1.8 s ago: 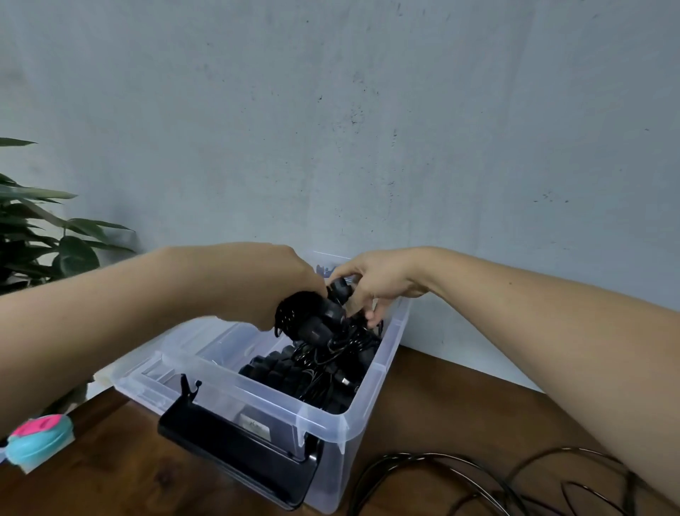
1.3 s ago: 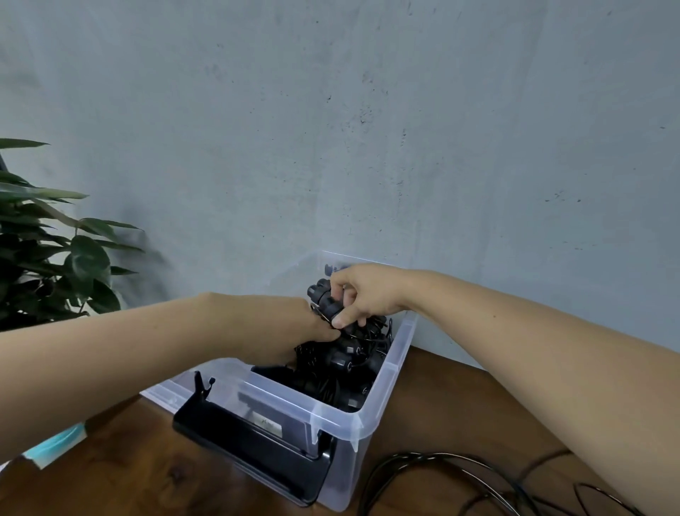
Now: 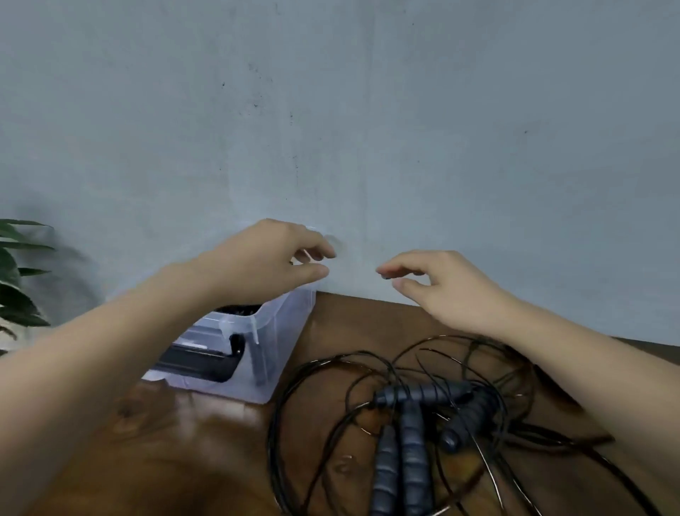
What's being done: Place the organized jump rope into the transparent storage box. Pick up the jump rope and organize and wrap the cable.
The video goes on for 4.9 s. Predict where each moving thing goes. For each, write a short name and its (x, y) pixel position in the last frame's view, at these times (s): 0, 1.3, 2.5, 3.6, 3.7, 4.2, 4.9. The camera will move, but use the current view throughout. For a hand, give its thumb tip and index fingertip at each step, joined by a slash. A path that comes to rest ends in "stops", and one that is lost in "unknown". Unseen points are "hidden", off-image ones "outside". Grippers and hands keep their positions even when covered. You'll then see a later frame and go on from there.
loose black jump rope with foam handles: (521, 426) (611, 368) (647, 398) outside outside outside (620, 355)
tangled bunch of black jump ropes: (402, 436) (402, 436) (408, 449) (431, 508) (438, 508) (450, 458) (430, 449)
left hand: (326, 265)/(336, 254) (541, 467)/(545, 440) (525, 405)/(533, 395) (568, 406)/(583, 398) (587, 410)/(598, 398) (607, 328)/(577, 348) (567, 370)/(563, 393)
right hand: (396, 278)/(376, 270) (611, 381)/(626, 345) (601, 391)/(595, 378) outside outside (664, 311)/outside (545, 334)/(556, 338)

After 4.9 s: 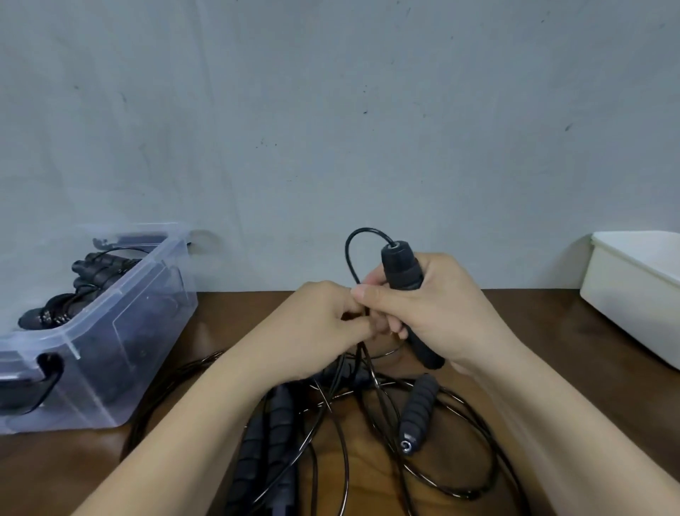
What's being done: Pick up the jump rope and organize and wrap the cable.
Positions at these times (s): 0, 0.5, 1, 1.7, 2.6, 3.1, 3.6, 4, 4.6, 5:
loose black jump rope with foam handles: (409, 298) (500, 247) (397, 309) (425, 299) (489, 257) (412, 303) (498, 254) (379, 336) (509, 250) (419, 306)
tangled bunch of black jump ropes: (274, 426) (273, 430) (276, 430) (294, 459) (280, 428) (292, 432) (275, 426) (281, 443) (285, 434) (289, 433)
left hand: (383, 321)/(378, 341) (375, 305)/(362, 331) (344, 283)/(348, 301) (387, 309)/(372, 301) (347, 312)/(317, 334) (364, 311)/(336, 329) (340, 305)/(315, 337) (323, 303)/(313, 326) (322, 322)/(307, 339) (319, 306)/(280, 334)
right hand: (358, 291)/(369, 294) (462, 210)/(480, 220) (343, 286)/(354, 283) (377, 253)/(390, 278) (469, 190)/(468, 213) (359, 276)/(371, 293) (469, 195)/(468, 210) (331, 301)/(330, 309) (477, 196)/(485, 206) (382, 251)/(393, 266)

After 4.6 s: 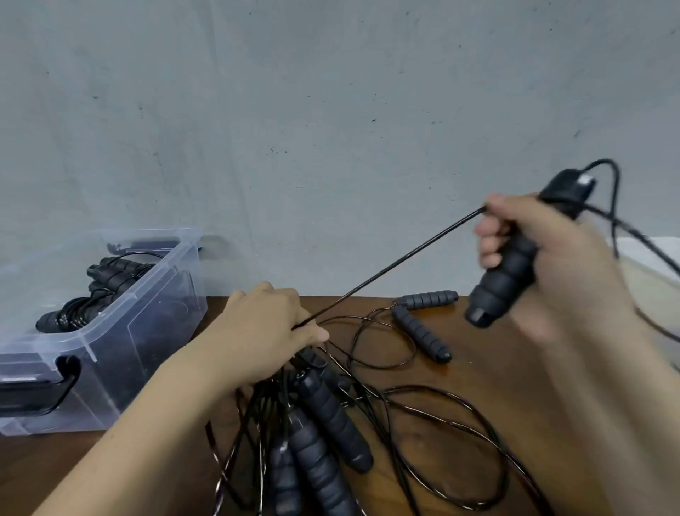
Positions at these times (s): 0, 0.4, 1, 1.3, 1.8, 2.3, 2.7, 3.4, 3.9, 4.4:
loose black jump rope with foam handles: (521, 255) (430, 311) (413, 322) (557, 241) (429, 306) (366, 332) (418, 314) (429, 307) (458, 284) (476, 272)
tangled bunch of black jump ropes: (295, 436) (300, 436) (311, 445) (301, 428) (303, 434) (310, 443) (310, 432) (310, 423) (326, 436) (323, 438)
left hand: (332, 325)/(317, 342) (330, 310)/(291, 337) (342, 329)/(309, 353) (313, 323)/(284, 346) (320, 319)/(284, 349) (314, 326)/(308, 350) (338, 325)/(319, 346) (315, 268)/(329, 240) (378, 352)/(365, 303) (322, 265)/(315, 275)
right hand: (488, 201)/(496, 212) (393, 256)/(404, 270) (368, 284)/(375, 290) (529, 180)/(537, 191) (390, 259)/(398, 266) (325, 325)/(333, 334) (371, 287)/(380, 292) (388, 268)/(391, 275) (421, 240)/(427, 242) (442, 223)/(452, 228)

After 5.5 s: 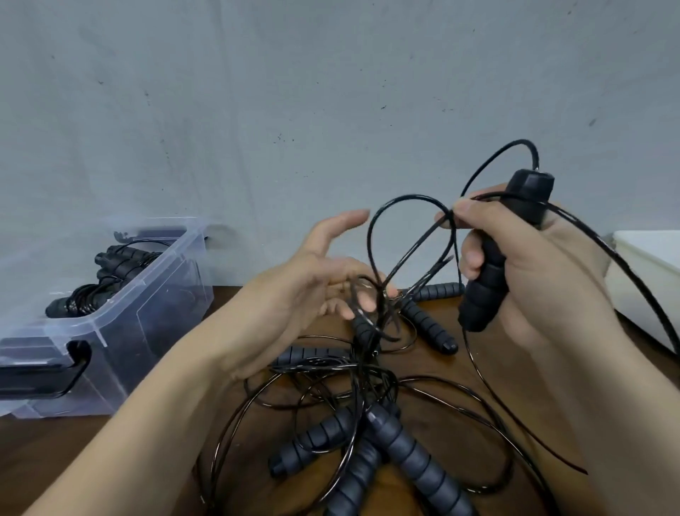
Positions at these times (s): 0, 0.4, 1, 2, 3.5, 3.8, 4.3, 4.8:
loose black jump rope with foam handles: (499, 255) (510, 250) (498, 258) (465, 285) (489, 272) (407, 331) (418, 326) (532, 242)
tangled bunch of black jump ropes: (335, 426) (335, 426) (336, 419) (334, 410) stops
left hand: (355, 272)/(374, 229) (377, 319)/(381, 319) (375, 348)/(360, 335) (283, 241)/(291, 195) (342, 266)/(305, 279) (361, 300)/(335, 301) (374, 330)/(352, 323) (346, 301)/(340, 301)
right hand: (465, 206)/(469, 219) (480, 198)/(491, 209) (468, 206)/(478, 218) (424, 242)/(428, 251) (475, 209)/(479, 233) (353, 285)/(366, 303) (364, 293)/(372, 295) (503, 191)/(518, 199)

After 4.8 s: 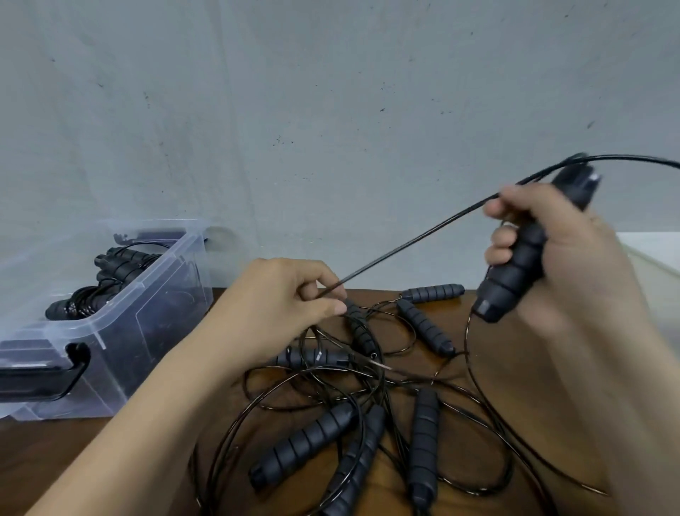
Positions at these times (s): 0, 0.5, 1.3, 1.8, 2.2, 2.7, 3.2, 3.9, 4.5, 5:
loose black jump rope with foam handles: (529, 245) (403, 334) (504, 258) (402, 333) (422, 318) (459, 290) (496, 269) (443, 304) (448, 302) (397, 357)
left hand: (344, 304)/(338, 303) (347, 285)/(336, 314) (361, 300)/(350, 327) (344, 285)/(318, 318) (372, 299)/(357, 332) (356, 300)/(336, 326) (352, 299)/(337, 341) (364, 316)/(334, 343) (343, 287)/(333, 328) (340, 292)/(321, 334)
right hand: (501, 194)/(515, 202) (352, 286)/(358, 294) (470, 207)/(482, 216) (345, 305)/(352, 297) (371, 275)/(378, 283) (417, 240)/(426, 251) (484, 196)/(488, 216) (398, 260)/(411, 262) (414, 243)/(426, 256) (338, 301)/(343, 311)

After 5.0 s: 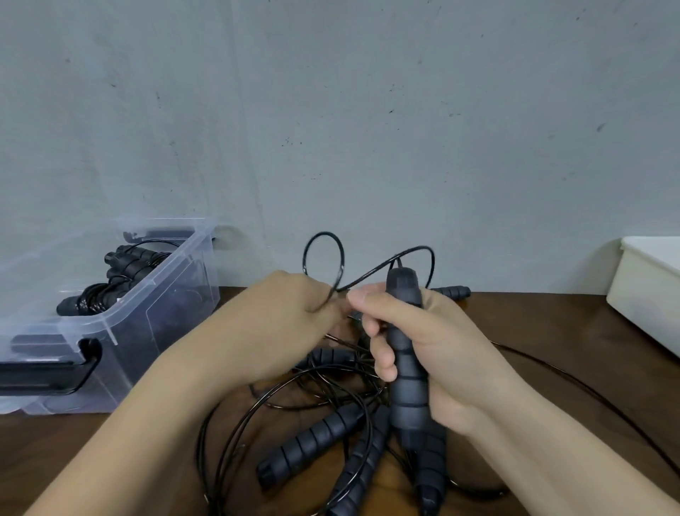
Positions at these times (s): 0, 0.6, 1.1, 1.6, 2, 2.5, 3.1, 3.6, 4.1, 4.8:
loose black jump rope with foam handles: (407, 356) (516, 273) (442, 331) (424, 338) (524, 268) (417, 368) (447, 317) (535, 269) (394, 376) (416, 348)
left hand: (350, 292)/(331, 333) (370, 314)/(359, 347) (353, 277)/(359, 312) (369, 298)/(357, 333) (356, 303)/(357, 325) (334, 262)/(347, 281) (374, 299)/(376, 327) (318, 260)/(334, 281) (345, 263)/(362, 288) (365, 304)/(378, 321)
right hand: (349, 301)/(353, 310) (484, 209)/(489, 217) (386, 282)/(403, 293) (371, 276)/(386, 294) (495, 207)/(507, 213) (349, 332)/(363, 336) (407, 255)/(408, 265) (516, 191)/(521, 205) (328, 331)/(341, 326) (371, 286)/(384, 297)

